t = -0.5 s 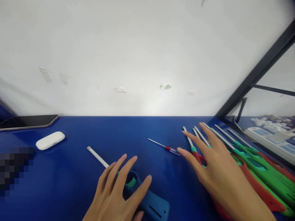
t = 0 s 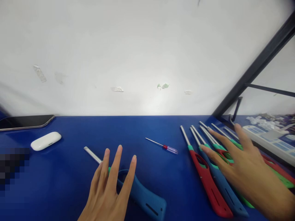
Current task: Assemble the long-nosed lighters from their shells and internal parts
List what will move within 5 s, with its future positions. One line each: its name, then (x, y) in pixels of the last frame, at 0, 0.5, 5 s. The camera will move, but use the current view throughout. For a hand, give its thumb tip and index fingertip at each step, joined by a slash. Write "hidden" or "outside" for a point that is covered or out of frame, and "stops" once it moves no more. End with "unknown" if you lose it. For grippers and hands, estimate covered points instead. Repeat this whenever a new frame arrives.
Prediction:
blue long-nosed lighter: (135, 188) (135, 188) (129, 192)
small screwdriver with red and clear handle: (164, 147) (164, 147) (175, 171)
left hand: (137, 199)/(136, 162) (128, 200)/(139, 169) (134, 192)/(139, 181)

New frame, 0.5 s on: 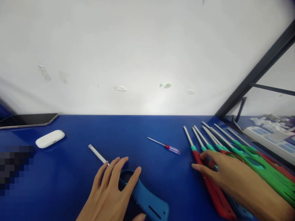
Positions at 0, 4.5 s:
blue long-nosed lighter: (138, 190) (130, 190)
small screwdriver with red and clear handle: (166, 147) (177, 170)
left hand: (129, 198)/(140, 168) (135, 190)/(140, 179)
right hand: (194, 165)/(205, 168) (193, 167)/(185, 159)

